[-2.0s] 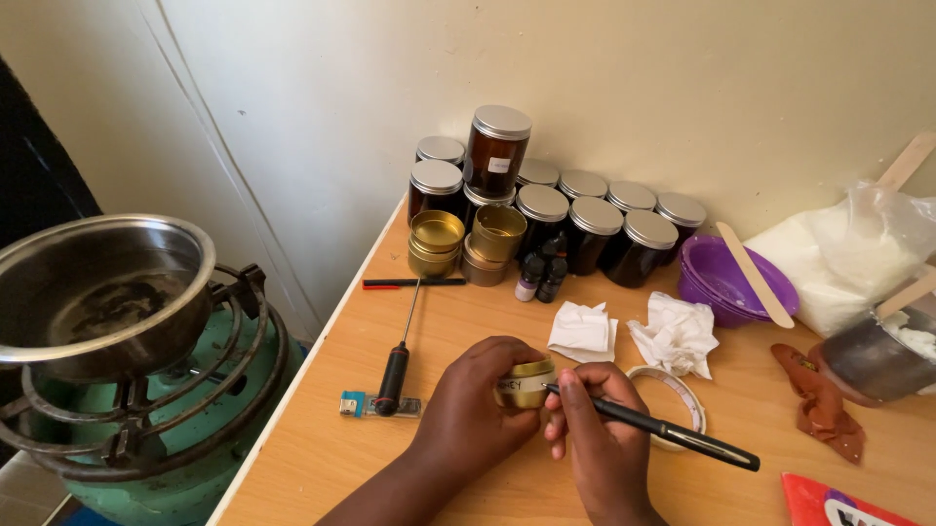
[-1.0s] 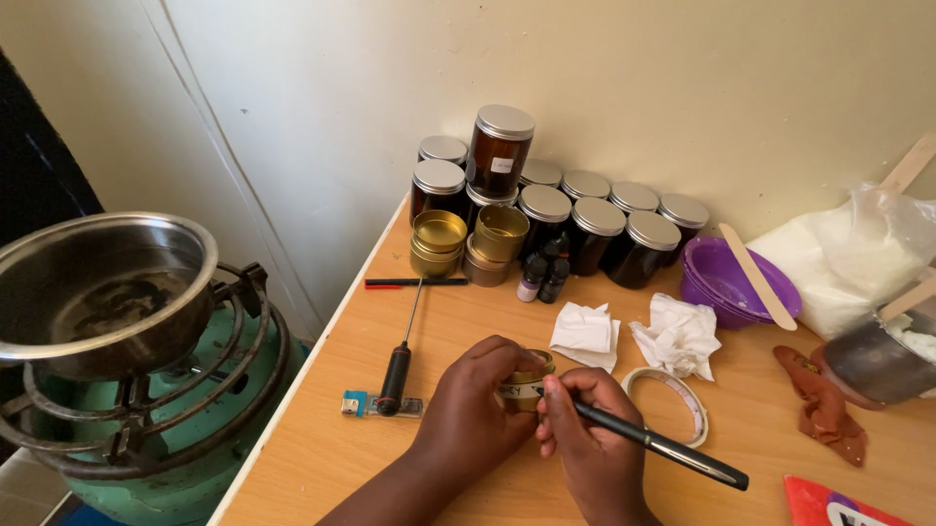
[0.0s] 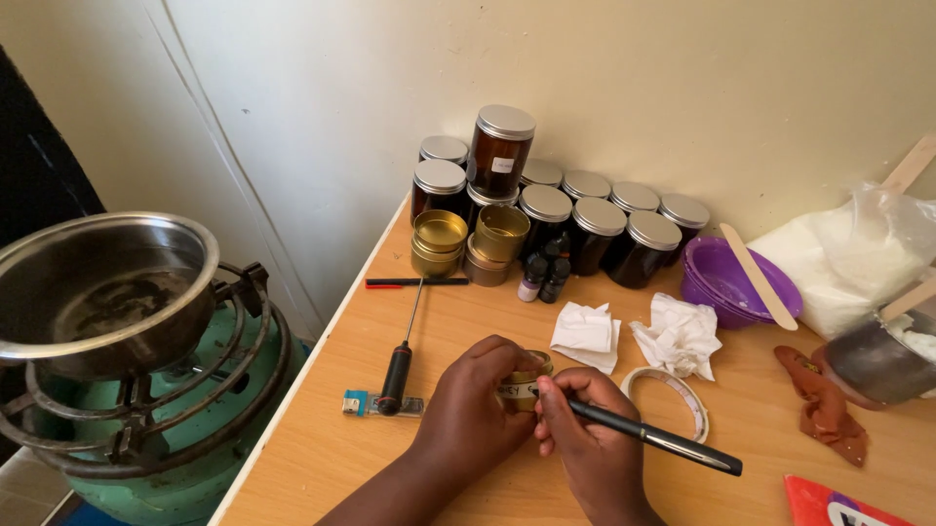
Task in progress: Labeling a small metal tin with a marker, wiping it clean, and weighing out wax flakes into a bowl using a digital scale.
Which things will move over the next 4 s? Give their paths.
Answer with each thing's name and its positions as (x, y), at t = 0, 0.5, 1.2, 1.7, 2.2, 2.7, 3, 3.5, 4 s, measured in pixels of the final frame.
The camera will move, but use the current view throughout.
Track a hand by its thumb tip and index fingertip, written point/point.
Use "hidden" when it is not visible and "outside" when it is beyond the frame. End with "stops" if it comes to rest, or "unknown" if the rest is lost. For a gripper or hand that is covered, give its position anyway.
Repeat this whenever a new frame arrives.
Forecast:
right hand: (543, 385)/(544, 397) (547, 384)/(545, 394) (541, 388)/(541, 399) (545, 387)/(544, 400) (544, 386)/(544, 393) (562, 380)/(560, 388) (552, 384)/(550, 392) stops

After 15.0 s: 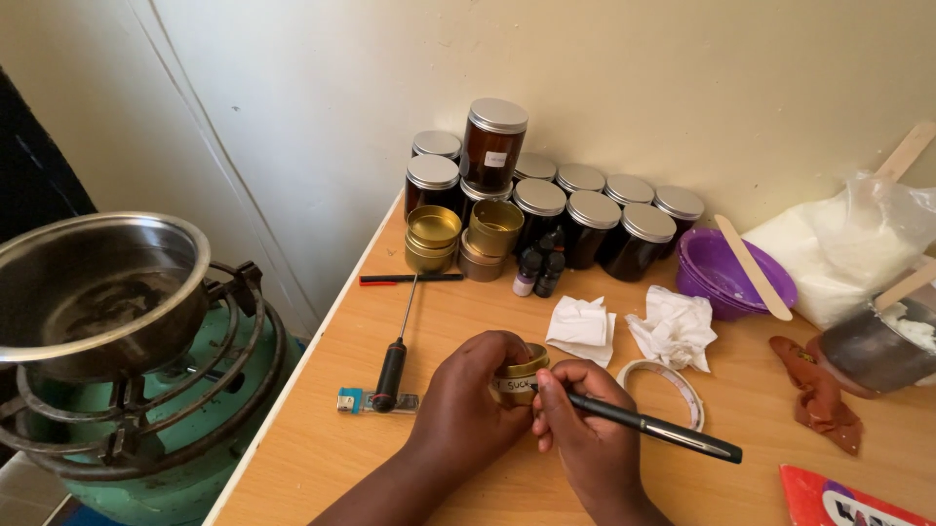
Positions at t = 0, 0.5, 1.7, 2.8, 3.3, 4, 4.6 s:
left hand: (535, 397)/(521, 368) (538, 398)/(522, 366) (537, 394)/(520, 371) (531, 396)/(538, 372) stops

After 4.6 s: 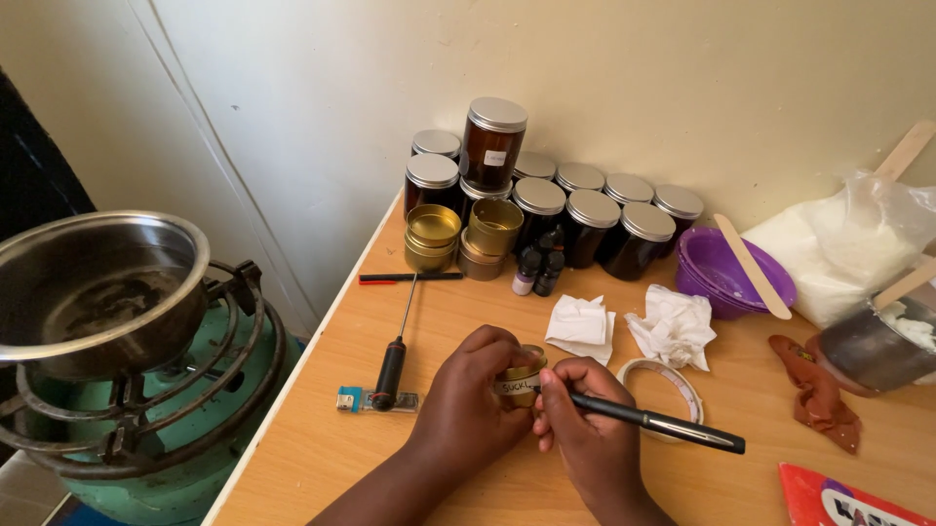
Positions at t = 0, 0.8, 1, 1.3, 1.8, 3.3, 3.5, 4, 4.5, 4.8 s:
black marker: (633, 415) (637, 415) (637, 416) (635, 414) (636, 412) (637, 414) (633, 413) (636, 415) (632, 417) (658, 406)
black marker cap: (696, 432) (700, 434) (700, 434) (698, 432) (699, 425) (699, 433) (695, 432) (699, 431) (695, 436) (720, 435)
left hand: (532, 401)/(537, 366) (535, 399)/(533, 378) (535, 399)/(534, 376) (538, 400)/(537, 372) (538, 401)/(536, 372) (534, 398)/(534, 375) (531, 400)/(535, 371) (533, 401)/(538, 371) (536, 402)/(536, 372) (511, 392)/(535, 359)
right hand: (543, 377)/(543, 390) (546, 377)/(544, 385) (545, 379)/(545, 387) (544, 378)/(544, 389) (545, 376)/(545, 394) (546, 377)/(544, 385) (542, 378)/(541, 382) (547, 376)/(544, 384) (542, 379)/(539, 386) (593, 356)/(586, 360)

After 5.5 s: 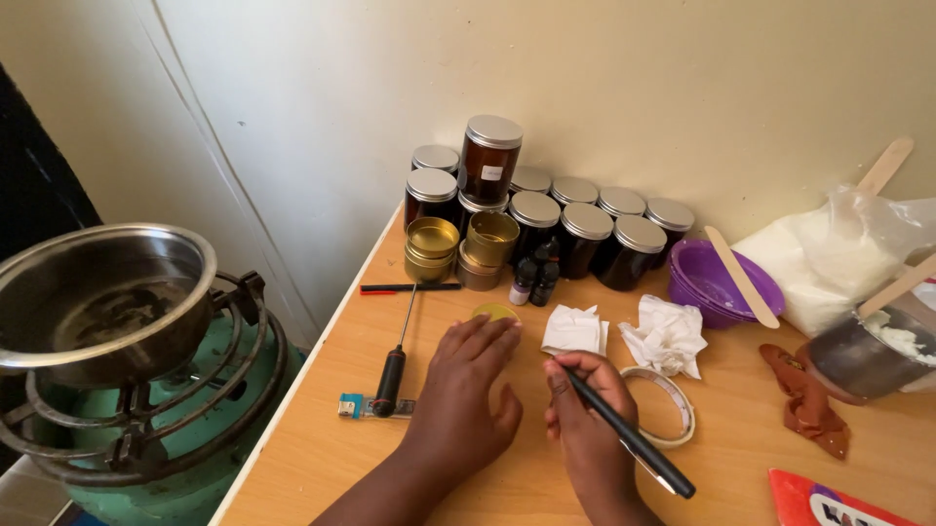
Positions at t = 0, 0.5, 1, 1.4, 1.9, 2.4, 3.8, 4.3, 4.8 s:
black marker: (614, 421) (519, 441) (529, 438) (560, 407) (557, 414) (660, 349) (613, 301) stops
black marker cap: (658, 466) (516, 375) (412, 315) (468, 336) (508, 361) (614, 313) (582, 299) stops
crumpled white tissue: (664, 336) (664, 336) (664, 336) (664, 336) (664, 336) (664, 336) (674, 347) (539, 397) (564, 391)
left hand: (506, 387)/(520, 326) (508, 360)/(538, 344) (415, 287)/(388, 308) (461, 318)/(460, 318) (503, 346)/(492, 333) (531, 377)/(515, 328) (552, 397)/(539, 349) (531, 380)/(537, 384) (483, 336)/(551, 371)
right hand: (550, 366)/(554, 365) (518, 437)/(510, 494) (516, 415)/(517, 449) (573, 409)/(548, 387) (540, 413)/(535, 385) (639, 337)/(641, 330) (689, 344)/(687, 327) (552, 378)/(548, 350) (561, 407)/(529, 357)

